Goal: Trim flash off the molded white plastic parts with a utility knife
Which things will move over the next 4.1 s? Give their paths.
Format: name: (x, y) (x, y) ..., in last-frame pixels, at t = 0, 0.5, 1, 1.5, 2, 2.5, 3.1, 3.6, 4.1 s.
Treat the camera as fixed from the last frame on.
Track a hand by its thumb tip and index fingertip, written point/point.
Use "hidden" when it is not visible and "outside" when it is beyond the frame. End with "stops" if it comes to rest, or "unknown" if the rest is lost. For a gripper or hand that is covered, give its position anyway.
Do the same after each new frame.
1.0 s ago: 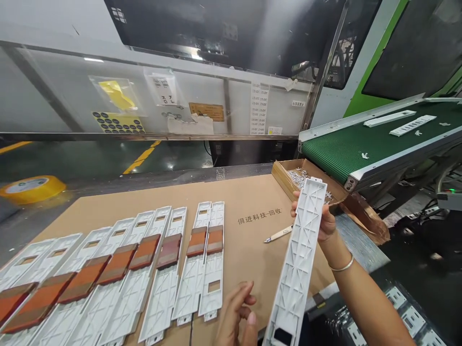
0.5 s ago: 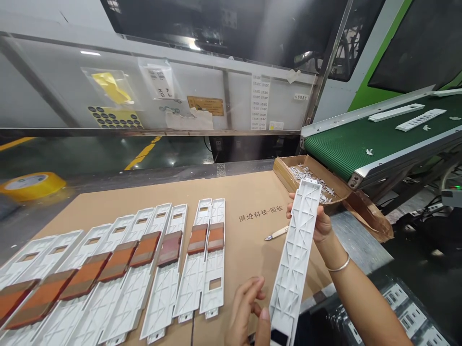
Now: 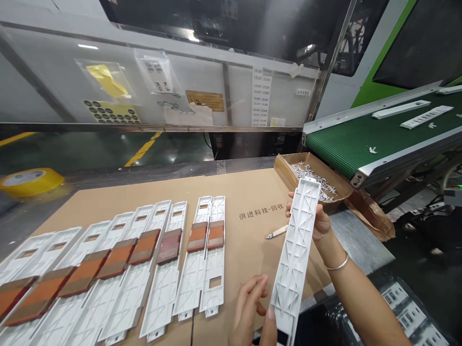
long white plastic part: (296, 261) (239, 251) (184, 272) (181, 274) (185, 276) (189, 276) (196, 274) (196, 273) (167, 281)
utility knife: (277, 232) (277, 232) (278, 240) (248, 342) (245, 342) (247, 340) (250, 343) outside (277, 304)
left hand: (266, 304)/(265, 278) (239, 276)/(245, 259) (174, 278)/(199, 268) (173, 275)/(186, 261) (178, 279)/(192, 262) (183, 277)/(196, 264) (190, 274)/(203, 258) (186, 273)/(203, 264) (211, 285)/(181, 271)
right hand: (318, 205)/(288, 195) (278, 214)/(270, 207) (279, 241)/(272, 240) (257, 340)/outside (249, 343)/outside (250, 345)/outside outside outside (279, 317)/(269, 297)

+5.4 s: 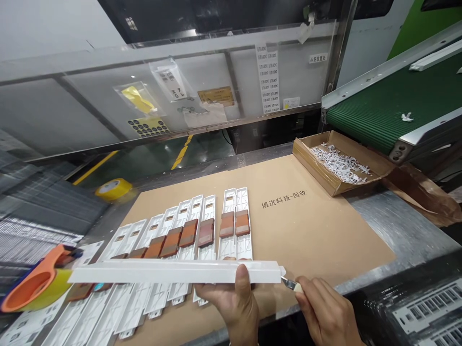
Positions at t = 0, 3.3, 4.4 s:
long white plastic part: (180, 272) (229, 245) (189, 261)
utility knife: (295, 286) (284, 315) (292, 279)
left hand: (245, 260)/(204, 268) (240, 239)/(234, 244) (235, 258)/(204, 249)
right hand: (299, 295)/(296, 282) (286, 316)/(303, 336) (297, 292)/(291, 274)

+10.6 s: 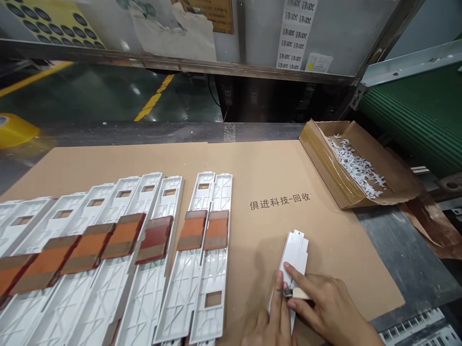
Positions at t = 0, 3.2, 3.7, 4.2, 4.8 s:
long white plastic part: (286, 303) hidden hidden (116, 295) (114, 302)
utility knife: (297, 293) (279, 254) hidden hidden hidden
right hand: (294, 298)/(284, 266) (152, 273)/(146, 221) (153, 274)/(160, 229) (162, 273)/(149, 226) (145, 278)/(147, 227)

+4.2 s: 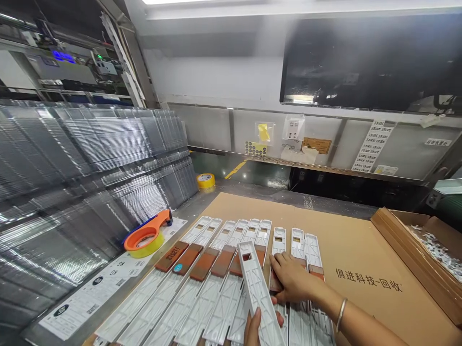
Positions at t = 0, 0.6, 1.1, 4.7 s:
long white plastic part: (261, 303) (262, 307) hidden (288, 302)
dark red rectangular block: (276, 278) (277, 278) (288, 250) (289, 278)
long white plastic part: (278, 294) (278, 294) (278, 294) outside
right hand: (277, 303)/(269, 259) (272, 299)/(269, 259) (283, 246)/(275, 248) unknown

